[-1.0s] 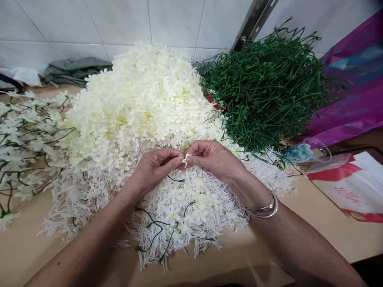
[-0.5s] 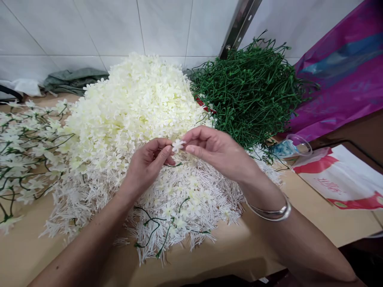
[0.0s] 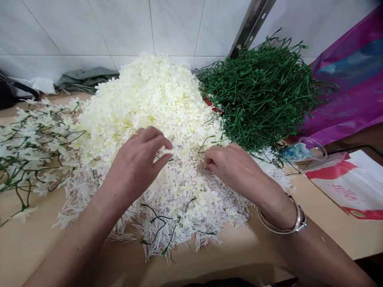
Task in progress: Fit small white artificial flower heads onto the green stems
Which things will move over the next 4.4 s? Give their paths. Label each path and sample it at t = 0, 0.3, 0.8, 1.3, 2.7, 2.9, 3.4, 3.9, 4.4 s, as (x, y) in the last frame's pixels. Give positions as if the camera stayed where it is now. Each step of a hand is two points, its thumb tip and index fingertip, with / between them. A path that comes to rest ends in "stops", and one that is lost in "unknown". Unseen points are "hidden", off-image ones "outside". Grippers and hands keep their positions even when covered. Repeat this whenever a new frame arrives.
green forked stem: (168, 159) (169, 156) (175, 137) (167, 171) (162, 173) stops
thin white stamen: hidden (212, 156) (277, 120) (193, 133) (217, 115) (215, 119) (190, 128) (171, 139) (181, 132)
small white flower head: hidden hidden hidden hidden hidden (179, 138) (167, 125) (167, 129) (182, 128)
left hand: (169, 152)/(169, 148) (168, 159)/(167, 160) (171, 141)/(172, 145) (171, 135)/(175, 140) (176, 141)/(182, 138) (175, 136)/(176, 140) (173, 121)/(167, 123) (173, 123)/(166, 126) (183, 133)/(183, 131)
right hand: (216, 162)/(215, 171) (218, 156)/(217, 161) (267, 108)/(276, 94) (195, 135)/(189, 136) (218, 115)/(216, 116) (216, 119)/(216, 120) (199, 122)/(201, 125) (169, 145)/(170, 152) (181, 134)/(185, 137)

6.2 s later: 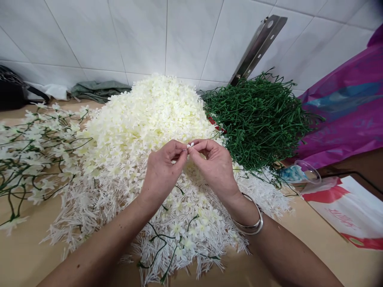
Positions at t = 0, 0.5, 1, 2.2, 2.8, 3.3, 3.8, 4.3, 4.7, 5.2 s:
left hand: (189, 152)/(190, 153) (194, 149)/(191, 150) (190, 143)/(183, 144) (191, 149)/(189, 149) (193, 146)/(185, 147) (193, 148)/(190, 148) stops
right hand: (188, 148)/(190, 151) (190, 146)/(191, 149) (193, 145)/(193, 148) (190, 146)/(202, 145) (191, 146)/(204, 146) (190, 147)/(201, 145) (188, 147)/(185, 145) (192, 143)/(186, 141) (189, 145)/(189, 144) (190, 146)/(192, 145)

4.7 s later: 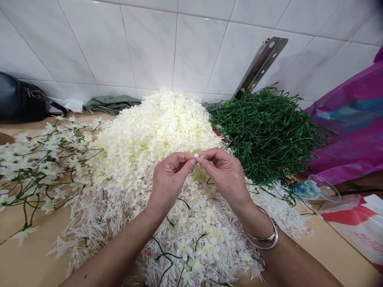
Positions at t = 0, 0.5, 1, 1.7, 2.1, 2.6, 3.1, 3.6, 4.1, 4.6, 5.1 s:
small white flower head: (196, 156) (200, 156) (199, 155) (198, 158) (195, 157) (193, 158) (199, 157) (199, 157) (198, 160) (194, 159) (189, 160)
left hand: (198, 161)/(197, 160) (199, 161)/(197, 160) (149, 125)/(145, 118) (204, 158)/(199, 157) (203, 159)/(194, 160) (197, 158)/(189, 157) (203, 163)/(199, 161) (204, 162)/(198, 160) (206, 163)/(199, 160) (198, 160)/(193, 158) (192, 158)/(186, 159)

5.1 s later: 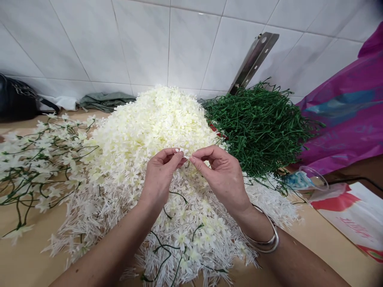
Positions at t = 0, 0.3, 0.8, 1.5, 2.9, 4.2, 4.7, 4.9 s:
green forked stem: (173, 195) (173, 195) (173, 195) (173, 195) (174, 194) (183, 218) (185, 220) (184, 221)
small white flower head: (184, 154) (192, 155) (190, 155) (189, 155) (208, 186) (200, 195) (195, 200) (194, 201)
left hand: (188, 152)/(182, 153) (194, 156)/(191, 154) (195, 158)/(193, 156) (195, 157)/(193, 155) (165, 188)/(161, 186) (185, 201)/(191, 205) (186, 205)/(184, 211) (186, 205)/(183, 214)
right hand: (191, 157)/(193, 158) (195, 155)/(198, 157) (192, 156)/(197, 157) (191, 155)/(196, 152) (204, 181)/(204, 185) (198, 194)/(198, 193) (191, 201)/(195, 204) (189, 204)/(196, 207)

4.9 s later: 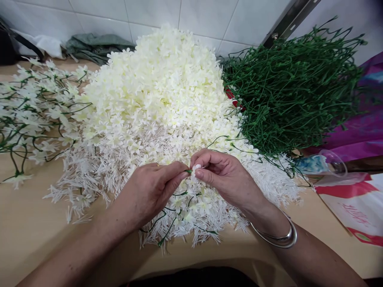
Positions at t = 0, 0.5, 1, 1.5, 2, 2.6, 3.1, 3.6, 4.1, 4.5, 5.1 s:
green forked stem: (182, 187) (179, 188) (180, 190) (180, 189) (179, 187) (179, 188) (173, 187) (170, 183) (169, 186) hidden hidden
thin white stamen: hidden hidden (199, 178) hidden hidden (188, 180) (191, 166) hidden hidden hidden hidden
small white flower head: (196, 169) (191, 168) (195, 171) (191, 172) (188, 170) (187, 171) (185, 161) (181, 157) (178, 161) (142, 129) hidden
left hand: (186, 173)/(181, 181) (183, 175)/(180, 185) (187, 175)/(194, 185) (186, 174)/(187, 188) (184, 173)/(181, 188) (184, 173)/(181, 188) (179, 165)/(178, 181) (176, 160)/(176, 176) (176, 161)/(171, 178) (130, 132)/(139, 138) (138, 135)/(146, 127)
right hand: (190, 172)/(197, 175) (184, 174)/(191, 171) (194, 169)/(192, 172) (188, 171)/(190, 173) (184, 172)/(188, 170) (183, 170)/(187, 171) (193, 155)/(189, 159) (185, 169)/(177, 159) (183, 175)/(171, 161) (202, 161)/(194, 140) (177, 198)/(170, 181)

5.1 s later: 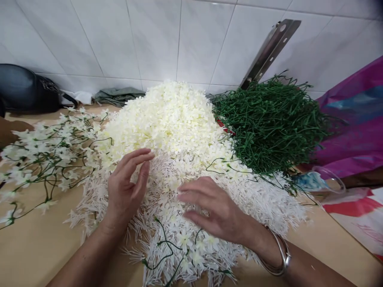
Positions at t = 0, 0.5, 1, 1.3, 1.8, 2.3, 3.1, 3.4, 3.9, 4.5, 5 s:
green forked stem: (215, 164) (215, 164) (213, 162) (211, 161) (207, 158) (173, 144) (167, 143) (166, 152) (157, 141) (148, 138) (150, 136)
small white flower head: hidden hidden hidden hidden hidden hidden (199, 141) (200, 137) (181, 122) (184, 122) (187, 121)
green branched stem: (166, 242) (172, 210) (170, 215) (163, 208) stops
left hand: (149, 163)/(154, 156) (171, 181)/(180, 170) outside (226, 250)/(234, 239) (206, 161)/(203, 154) (167, 137)/(177, 137) (194, 140)/(193, 133) (199, 140)/(192, 140) (186, 121)/(181, 128) (188, 117)/(180, 126) (193, 122)/(181, 128)
right hand: (181, 217)/(174, 202) (179, 233)/(165, 222) (213, 163)/(206, 161) (220, 150)/(214, 149) (220, 156)/(209, 163) (195, 170)/(194, 166) (203, 141)/(202, 150) (200, 143)/(206, 156) (199, 159)/(195, 167) (211, 143)/(203, 148) (203, 164)/(201, 172)

